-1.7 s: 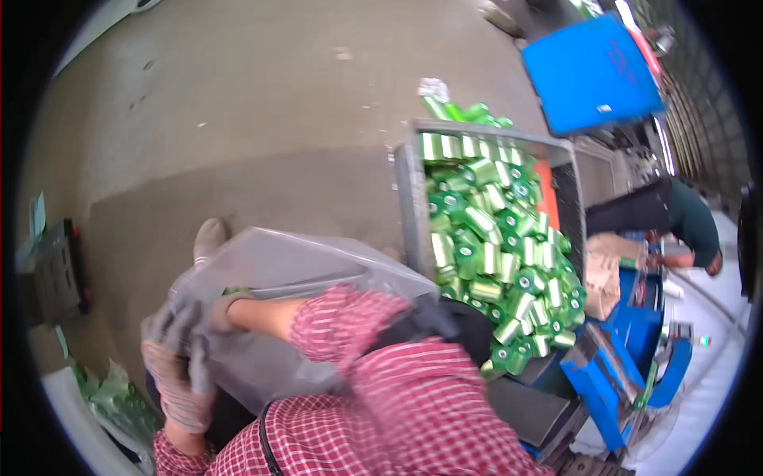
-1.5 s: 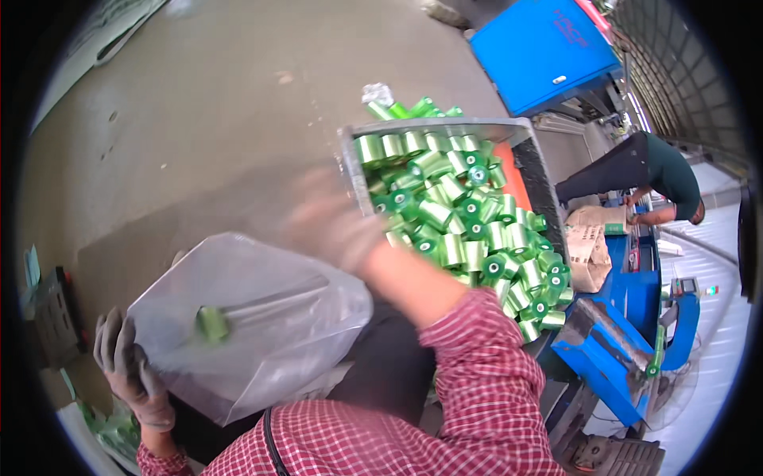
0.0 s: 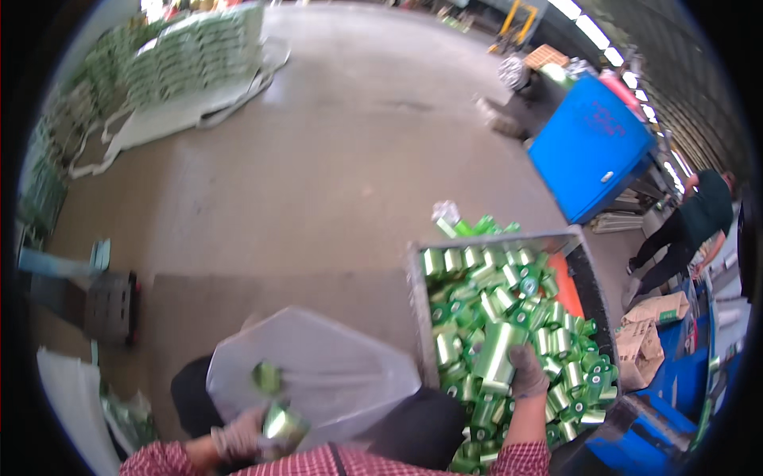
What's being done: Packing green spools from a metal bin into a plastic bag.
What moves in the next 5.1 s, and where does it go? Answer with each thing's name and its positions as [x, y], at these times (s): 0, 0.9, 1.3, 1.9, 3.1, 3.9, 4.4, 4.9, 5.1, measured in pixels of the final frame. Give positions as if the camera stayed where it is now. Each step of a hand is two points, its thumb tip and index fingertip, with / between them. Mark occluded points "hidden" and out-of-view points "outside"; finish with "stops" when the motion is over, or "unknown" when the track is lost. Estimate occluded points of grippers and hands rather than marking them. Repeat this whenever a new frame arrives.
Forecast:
clear plastic bag: [312, 375] [342, 396] [313, 384] [296, 385] [290, 391] [295, 395] [297, 381] [309, 365] [311, 379]
green spool: [284, 426] hidden hidden hidden [291, 374] stops
green spool: [498, 355] [232, 325] hidden hidden [386, 368] stops
green spool: hidden hidden [444, 340] [446, 348] [364, 376] hidden hidden hidden hidden
green spool: hidden hidden hidden hidden [523, 415] [308, 375] stops
green spool: hidden hidden hidden hidden hidden hidden [448, 303] [320, 375] [338, 381]
left hand: [285, 443]/[281, 396] [239, 358]/[252, 304] [366, 385]/[374, 378] [366, 388]/[372, 378] [363, 385]/[349, 374] [333, 457]/[341, 449] [318, 414]/[316, 413] [328, 446]/[328, 445] [338, 457]/[338, 453]
right hand: [499, 352]/[486, 329] [376, 379]/[367, 342] [401, 377]/[413, 342] [440, 340]/[455, 335] [539, 397]/[519, 375] [360, 339]/[355, 333] [449, 321]/[458, 303] [309, 374]/[331, 368] [330, 374]/[343, 376]

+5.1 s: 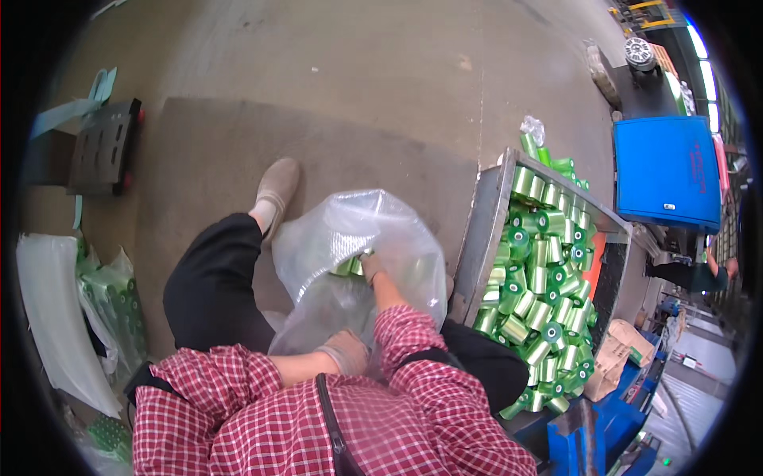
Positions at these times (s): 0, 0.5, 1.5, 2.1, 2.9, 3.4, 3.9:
clear plastic bag: [355, 274] [375, 285] [455, 257] [455, 257] [455, 257] [455, 257] [357, 261]
green spool: [360, 263] [386, 268] hidden hidden hidden hidden hidden
green spool: hidden hidden [580, 364] [566, 363] [630, 427] [390, 277] [332, 275]
green spool: hidden hidden hidden hidden hidden [552, 323] [420, 340]
left hand: [355, 369]/[352, 362] [339, 344]/[340, 315] unknown
right hand: [355, 254]/[366, 258] [488, 294]/[509, 277] [579, 322]/[588, 323] [554, 347]/[556, 353] [542, 346]/[557, 309] [538, 326]/[556, 322] [433, 324]/[416, 290]

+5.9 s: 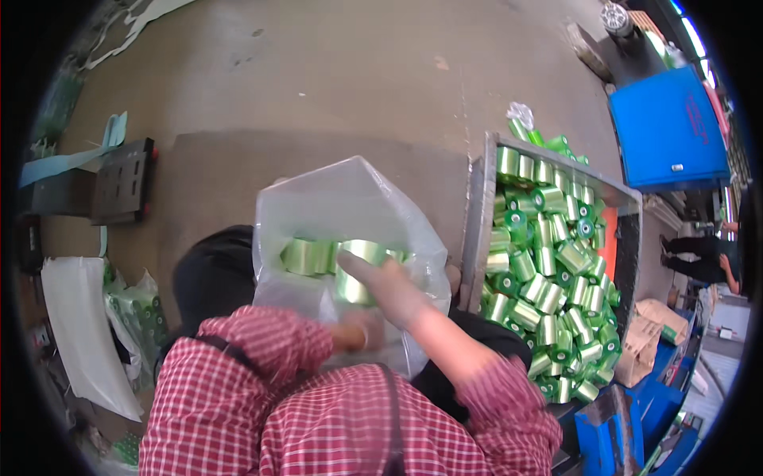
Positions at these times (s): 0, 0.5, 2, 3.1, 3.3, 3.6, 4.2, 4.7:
clear plastic bag: [346, 256] [383, 248] [322, 274] [310, 268] [354, 261] [394, 281] [525, 404] [288, 321]
green spool: [359, 271] [342, 254] [342, 254] hidden hidden hidden hidden hidden
green spool: hidden hidden hidden hidden hidden hidden [587, 333] [362, 262]
left hand: [373, 338]/[373, 325] [376, 343]/[371, 332] [398, 350]/[391, 340] [393, 367]/[388, 358] [395, 373]/[392, 362] [379, 367]/[371, 347] [435, 361]/[472, 344] [334, 305]/[335, 291]
right hand: [353, 268]/[372, 269] [474, 213]/[489, 196] [369, 281]/[381, 240] [356, 280]/[367, 241] [366, 274]/[378, 252] [472, 258]/[486, 248] [604, 347]/[582, 302] [359, 284]/[378, 251]

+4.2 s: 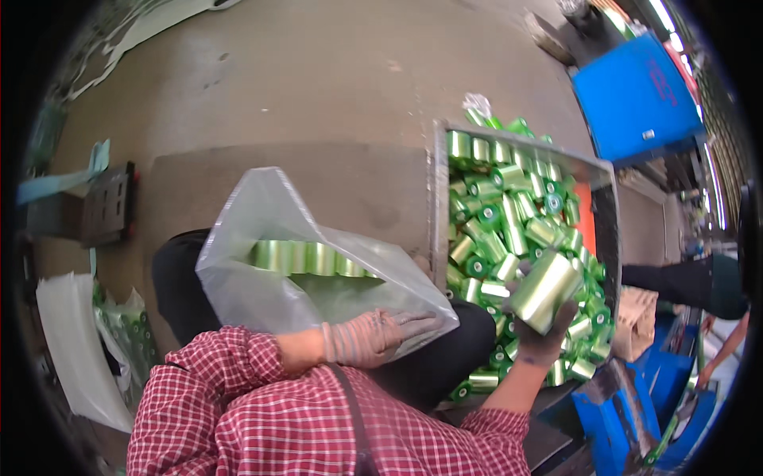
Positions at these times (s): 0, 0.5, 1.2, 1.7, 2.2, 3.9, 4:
clear plastic bag: [310, 268] [306, 269] [283, 246] [276, 253] [324, 273] [331, 281] [335, 290]
green spool: [545, 289] [316, 259] hidden hidden hidden hidden hidden
green spool: hidden hidden hidden hidden hidden [329, 274] [302, 262]
left hand: [390, 342]/[424, 320] [290, 299]/[290, 286] [204, 261]/[207, 221] [207, 256]/[209, 219] [240, 287]/[252, 240] [380, 327]/[382, 315] [385, 350]/[394, 339]
right hand: [567, 299]/[533, 258] [315, 279]/[331, 247] [279, 268]/[286, 248] [337, 263]/[339, 244] [425, 296]/[425, 246] [333, 263]/[357, 268] [285, 250]/[318, 255]

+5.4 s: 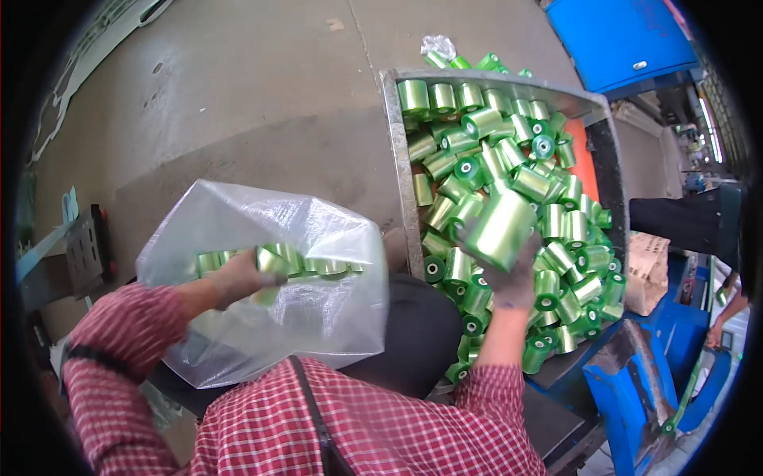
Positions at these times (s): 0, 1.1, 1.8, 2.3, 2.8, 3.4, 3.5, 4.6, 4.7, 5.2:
clear plastic bag: [268, 286] [279, 273] [285, 282] [271, 265] stops
green spool: [498, 228] [292, 259] hidden hidden hidden hidden hidden hidden hidden hidden
green spool: [440, 212] [432, 186] [200, 278] [232, 224] hidden hidden hidden hidden hidden hidden
green spool: hidden hidden hidden [544, 178] [421, 136] [327, 245] [320, 246] hidden hidden hidden
green spool: hidden hidden hidden hidden [480, 133] [364, 348] [317, 337] hidden hidden hidden
green spool: hidden hidden hidden hidden hidden hidden hidden [421, 197] [347, 209] [299, 267]
green spool: hidden hidden hidden hidden hidden hidden hidden [499, 163] [485, 170] [168, 455]
left hand: [283, 284]/[272, 261] [327, 349]/[345, 321] [168, 281]/[154, 245] [218, 138]/[215, 74] [437, 191]/[422, 93] [352, 259]/[337, 240] [349, 262]/[336, 241] [429, 198]/[421, 149] [358, 215]/[369, 152] [301, 231]/[301, 221]
right hand: [525, 227]/[492, 204] [426, 205]/[454, 176] [226, 270]/[229, 252] [518, 175]/[547, 176] [460, 139]/[501, 129] [333, 382]/[390, 280] [305, 371]/[323, 271] [426, 182]/[448, 156] [425, 196]/[449, 166] [330, 359]/[382, 242]

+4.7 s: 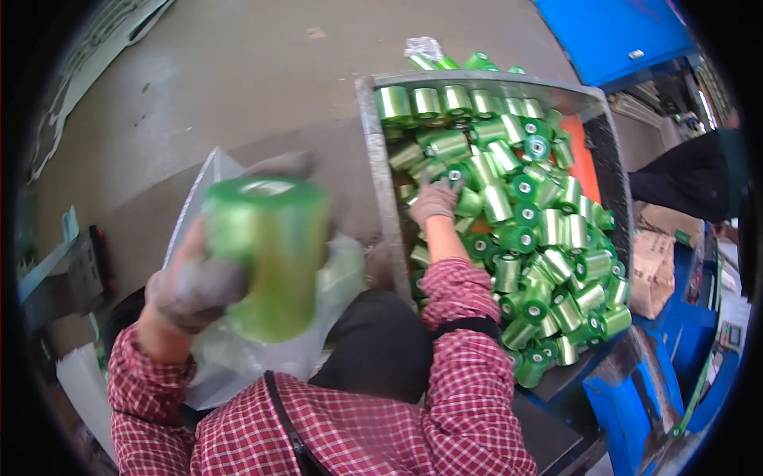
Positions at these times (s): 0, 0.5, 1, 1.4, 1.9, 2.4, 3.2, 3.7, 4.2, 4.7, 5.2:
clear plastic bag: [256, 309] [256, 309] [240, 302] [248, 274] [256, 279] [227, 305] [221, 310] [233, 303] [239, 319] [225, 376] [225, 376]
green spool: [268, 256] [278, 287] hidden hidden hidden hidden hidden hidden hidden hidden hidden
green spool: [451, 182] hidden [236, 293] hidden hidden hidden hidden hidden hidden hidden hidden
green spool: hidden hidden hidden [437, 199] [210, 349] [186, 305] [171, 312] [171, 312] [171, 312] [171, 312] hidden
green spool: hidden hidden hidden hidden hidden hidden [423, 236] [217, 336] [311, 290] [311, 290] hidden
left hand: [255, 278]/[306, 178] [276, 252]/[277, 240] [217, 319]/[217, 298] [275, 334]/[282, 315] [230, 328]/[237, 302] [138, 302]/[128, 273] [264, 368]/[240, 307] [330, 394]/[340, 378] [282, 407]/[269, 344] [107, 340]/[88, 301] [499, 325]/[481, 259]
right hand: [406, 203]/[431, 169] [282, 400]/[304, 294] [292, 221]/[286, 199] [424, 209]/[458, 187] [249, 369]/[216, 294] [216, 312]/[194, 270] [431, 224]/[448, 224] [247, 328]/[269, 290] [322, 262]/[365, 236] [469, 286]/[491, 281] [440, 278]/[455, 266]

